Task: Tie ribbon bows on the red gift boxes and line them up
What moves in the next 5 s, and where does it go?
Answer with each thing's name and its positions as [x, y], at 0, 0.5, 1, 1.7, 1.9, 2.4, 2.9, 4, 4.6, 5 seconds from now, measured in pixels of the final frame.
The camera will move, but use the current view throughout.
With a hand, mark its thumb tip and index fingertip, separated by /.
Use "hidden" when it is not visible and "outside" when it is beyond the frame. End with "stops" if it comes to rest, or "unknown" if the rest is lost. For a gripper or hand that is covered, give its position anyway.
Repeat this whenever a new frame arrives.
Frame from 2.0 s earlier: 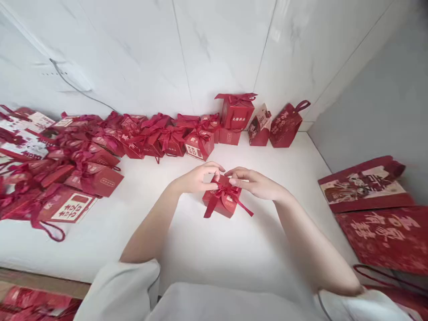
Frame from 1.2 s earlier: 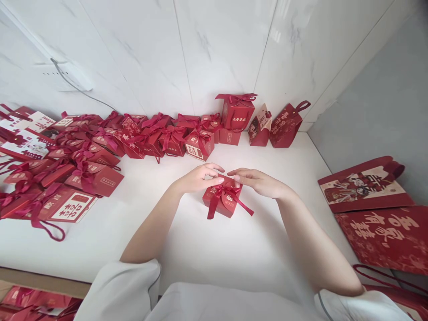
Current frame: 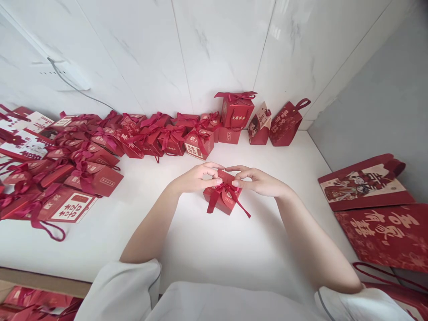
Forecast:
right hand: [234, 184]/[237, 192] [236, 185]/[241, 193] [238, 183]/[241, 191] [238, 178]/[243, 187] [241, 176]/[240, 186] [241, 177]/[243, 187] [236, 181]/[241, 191] [241, 166]/[235, 165] [239, 188]/[234, 192] [245, 191]/[242, 195]

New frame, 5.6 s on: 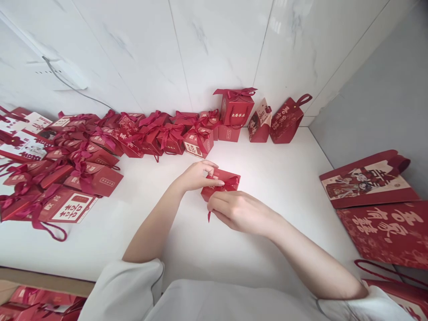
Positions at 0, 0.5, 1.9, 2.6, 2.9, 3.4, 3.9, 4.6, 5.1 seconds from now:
red gift box with ribbon bow: [221, 185] [221, 187] [221, 193] [224, 179] [223, 165] [226, 170] [223, 167] [229, 174] [231, 174]
left hand: [222, 185]/[209, 182] [223, 184]/[207, 181] [216, 185]/[219, 172] [215, 194]/[221, 162] [218, 183]/[212, 149] [221, 191]/[215, 154] [219, 181]/[210, 151] unknown
right hand: [219, 208]/[216, 215] [225, 235]/[223, 233] [249, 174]/[246, 176] [254, 156]/[245, 152] [232, 188]/[242, 148] [231, 186]/[236, 153] [230, 189]/[237, 151] [264, 156]/[242, 154] [235, 162]/[233, 161]

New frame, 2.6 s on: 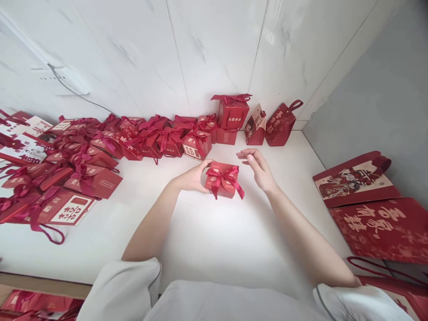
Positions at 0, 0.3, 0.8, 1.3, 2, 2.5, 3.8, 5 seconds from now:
red gift box with ribbon bow: [221, 180] [220, 167] [223, 171] [220, 169] [227, 176] [228, 176] [232, 174] [233, 181]
left hand: [213, 195]/[219, 164] [216, 185]/[210, 152] [219, 192]/[213, 156] [217, 183]/[208, 153] unknown
right hand: [250, 158]/[241, 154] [229, 189]/[238, 151] [228, 187]/[233, 156] [227, 190]/[233, 153] [259, 159]/[239, 156] [231, 164]/[230, 163] [263, 144]/[253, 148] [246, 176]/[246, 179]

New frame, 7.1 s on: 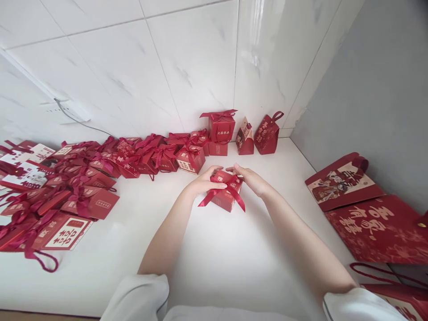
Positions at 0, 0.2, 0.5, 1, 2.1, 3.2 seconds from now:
red gift box with ribbon bow: [225, 190] [224, 191] [223, 192] [222, 193] [224, 176] [225, 176]
left hand: [228, 186]/[225, 168] [225, 185]/[223, 167] [216, 177]/[218, 174] [218, 178]/[216, 177] [222, 190]/[221, 172] [214, 178]/[215, 169]
right hand: [234, 164]/[231, 179] [236, 163]/[230, 176] [226, 175]/[223, 176] [225, 174]/[220, 179] [239, 169]/[229, 170] [237, 179]/[230, 170]

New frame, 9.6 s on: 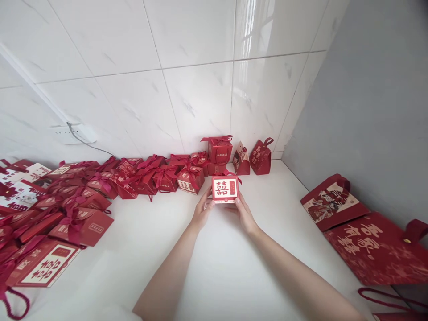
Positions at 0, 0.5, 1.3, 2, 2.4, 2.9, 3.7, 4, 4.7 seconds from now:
red gift box with ribbon bow: [225, 189] [223, 198] [220, 198] [224, 196] [227, 193] [224, 195] [223, 197] [223, 193] [215, 204]
left hand: [214, 201]/[212, 187] [212, 209]/[211, 190] [210, 202]/[209, 188] [213, 202]/[208, 185] [213, 200]/[213, 188] [206, 194]/[220, 194] [201, 195]/[225, 203] [207, 195]/[210, 189] [194, 193]/[211, 189]
right hand: [237, 198]/[234, 186] [234, 213]/[243, 191] [239, 200]/[232, 191] [236, 199]/[233, 189] [243, 194]/[234, 189] [243, 195]/[229, 206] [243, 196]/[230, 209] [237, 199]/[233, 189] [224, 215]/[230, 205]

